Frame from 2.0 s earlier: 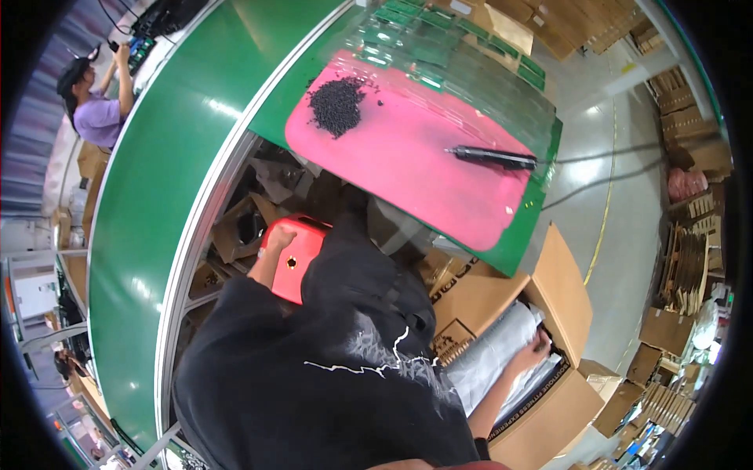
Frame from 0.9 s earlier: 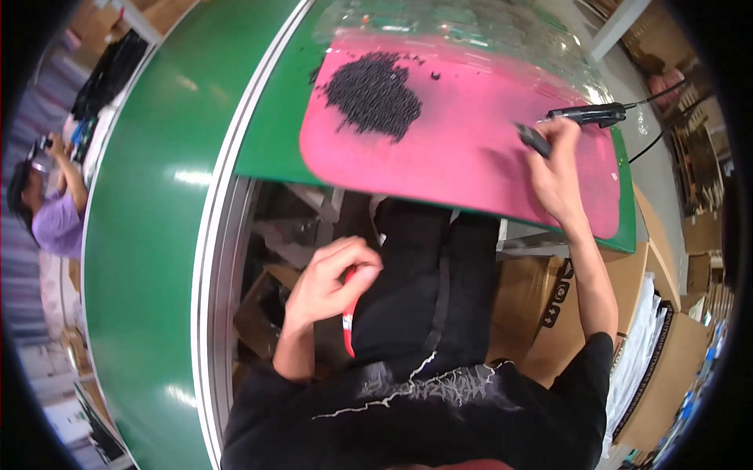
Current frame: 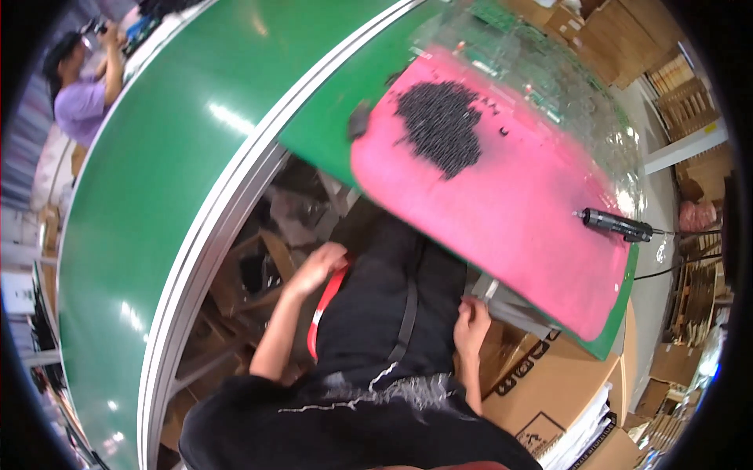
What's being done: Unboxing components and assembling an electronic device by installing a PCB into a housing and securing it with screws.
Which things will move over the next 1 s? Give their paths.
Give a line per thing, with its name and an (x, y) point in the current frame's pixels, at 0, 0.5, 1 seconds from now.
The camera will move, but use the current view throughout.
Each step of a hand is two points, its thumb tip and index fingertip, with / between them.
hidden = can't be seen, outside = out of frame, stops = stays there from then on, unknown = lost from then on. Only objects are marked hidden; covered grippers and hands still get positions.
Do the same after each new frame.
left hand: (331, 264)/(332, 264) (330, 272)/(326, 268) (553, 406)/(618, 396)
right hand: (463, 312)/(463, 306) (441, 326)/(440, 324) (574, 432)/(579, 428)

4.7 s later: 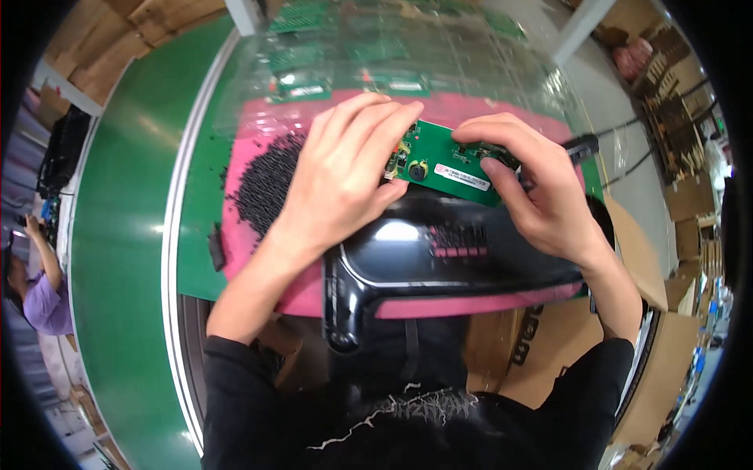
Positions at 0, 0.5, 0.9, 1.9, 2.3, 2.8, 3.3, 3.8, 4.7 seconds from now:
green circuit board: (449, 164) (482, 244) (467, 246) (459, 237) stops
black electric screwdriver: (571, 150) (571, 150) (571, 150) (571, 150) (571, 150) (551, 152) (520, 114) (547, 122) (559, 233)
left hand: (392, 178)/(420, 108) (442, 261)/(464, 200) (421, 272)/(437, 220) (416, 262)/(436, 211) (429, 245)/(435, 198) (303, 157)/(310, 147) (314, 146)/(314, 136) (347, 139)/(348, 127) (440, 227)/(448, 215)
right hand: (494, 165)/(470, 137) (518, 295)/(540, 226) (507, 273)/(515, 232) (500, 261)/(506, 222) (518, 258)/(524, 197) (584, 138)/(594, 121) (517, 94)/(565, 78) (551, 96)/(528, 92) (655, 247)/(622, 212)

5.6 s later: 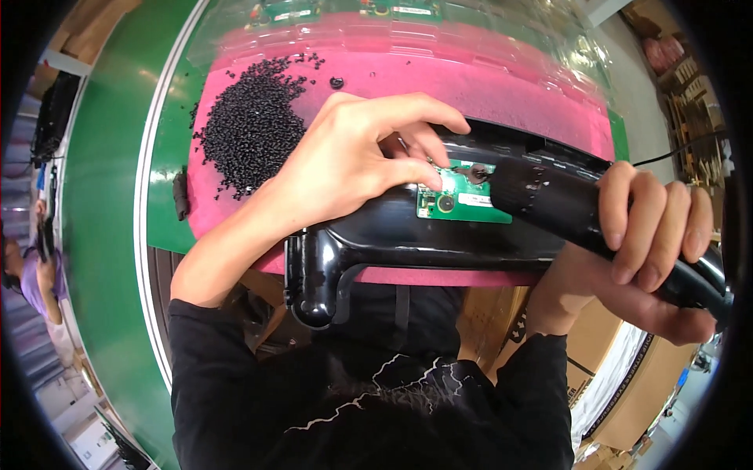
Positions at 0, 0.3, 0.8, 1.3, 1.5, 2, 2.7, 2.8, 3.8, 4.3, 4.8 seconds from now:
black electric screwdriver: (600, 223) (622, 194) (616, 187) (607, 158) (623, 200) (595, 186) (578, 160) (576, 159) (598, 194) (630, 227) (632, 238)
few small black screws: (406, 143) hidden hidden hidden hidden (445, 156) hidden hidden (400, 148) (449, 177) (433, 177)
left hand: (436, 174)/(453, 136) (426, 152)/(441, 138) (419, 177)/(446, 158) (370, 181)/(427, 176) (407, 173)/(447, 163) (432, 157)/(457, 136) (428, 101)/(422, 107) (429, 101)/(422, 107) (437, 176)/(438, 161) (436, 177)/(432, 161) (424, 177)/(428, 167)
right hand: (686, 348)/(687, 250) (708, 257)/(660, 166) (694, 237)/(632, 148) (653, 144)/(587, 110) (705, 225)/(650, 156) unknown

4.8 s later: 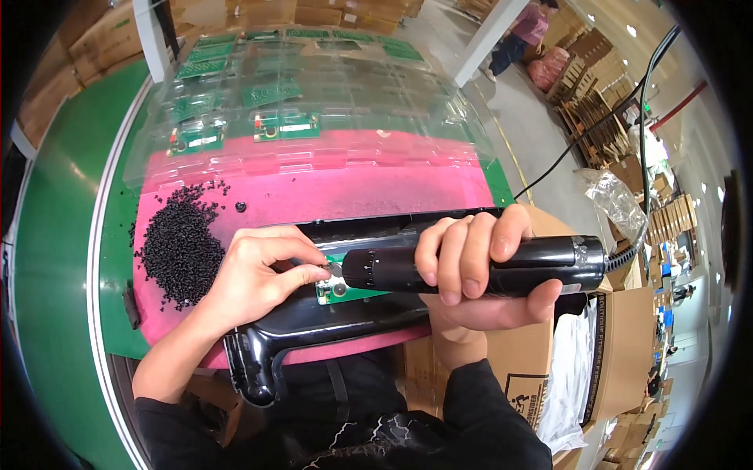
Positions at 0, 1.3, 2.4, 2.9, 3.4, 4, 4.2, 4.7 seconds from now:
glossy black plastic housing: (371, 282) (371, 282) (371, 282) (371, 282) (371, 282) (371, 282) (371, 282) (394, 270)
green circuit board: (353, 278) (353, 278) (353, 278) (353, 278) (353, 278) (353, 278) (353, 278) (375, 276)
black electric screwdriver: (473, 266) (396, 263) (486, 255) (485, 245) (477, 163) (469, 177) stops
left hand: (321, 269)/(323, 261) (322, 270)/(315, 258) (326, 299)/(334, 254) (232, 258)/(198, 216) unknown
right hand: (580, 295)/(510, 247) (424, 287)/(369, 244) (538, 250)/(480, 221) (484, 251)/(435, 224) (514, 144)/(502, 142) (602, 188)/(608, 144) (572, 292)/(609, 226) unknown

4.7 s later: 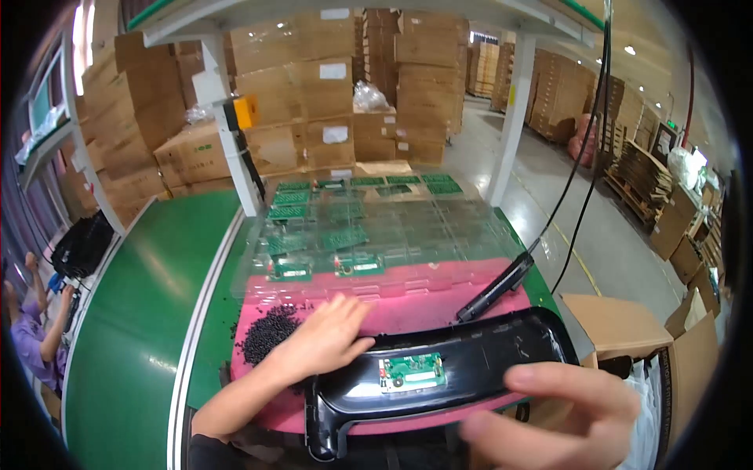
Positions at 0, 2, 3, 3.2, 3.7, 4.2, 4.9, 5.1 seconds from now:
glossy black plastic housing: (433, 370) hidden hidden hidden (135, 421) stops
green circuit board: (412, 372) hidden hidden hidden (140, 430) stops
glossy black plastic housing: hidden (598, 379) (694, 319) (555, 362) (421, 375) (428, 380) (416, 385) (418, 380)
green circuit board: hidden hidden hidden hidden hidden hidden (263, 218) (294, 274)
left hand: (361, 337)/(361, 306) (237, 370)/(246, 372) (379, 435)/(392, 430) (346, 434)/(353, 398) (313, 405)/(303, 363) (351, 364)/(359, 344) (340, 353)/(342, 335) (304, 327)/(280, 288)
right hand: outside (626, 343)/(630, 339) unknown

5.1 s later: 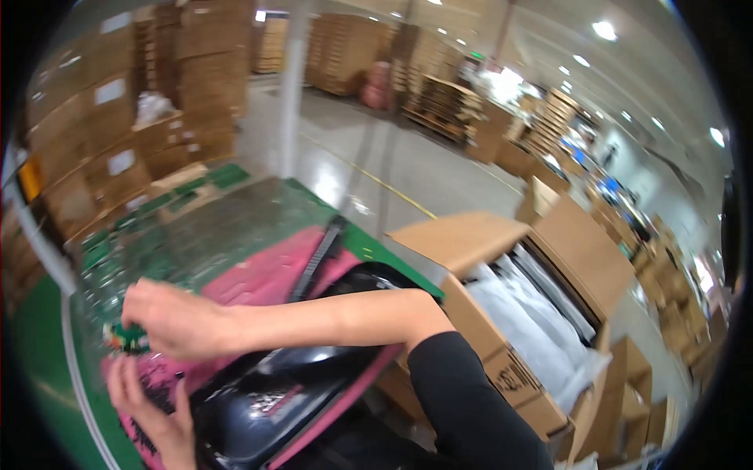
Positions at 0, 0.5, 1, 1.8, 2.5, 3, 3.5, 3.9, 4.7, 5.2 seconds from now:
black electric screwdriver: (318, 261) (318, 261) (318, 261) (318, 261) (318, 261) (318, 261) (318, 261) (325, 245) (308, 342) (316, 368)
green circuit board: (129, 336) (243, 392) (282, 418) (275, 389) (276, 389) (270, 393) stops
few small black screws: hidden hidden hidden hidden hidden hidden hidden hidden (233, 390) (247, 398)
left hand: (171, 385)/(125, 360) (234, 418)/(201, 382) (277, 457)/(244, 416) (272, 423)/(245, 389) (272, 422)/(247, 389) (172, 377)/(160, 364) (171, 388)/(165, 378) (165, 380)/(160, 376) (233, 397)/(231, 386) (246, 405)/(247, 398)
right hand: (157, 333)/(135, 325) (265, 368)/(259, 353) (327, 417)/(294, 381) (315, 386)/(291, 354) (318, 385)/(292, 353) (292, 438)/(302, 426) (324, 277)/(309, 253) (328, 207)/(336, 177) (352, 328)/(304, 308) (345, 397)/(306, 350)

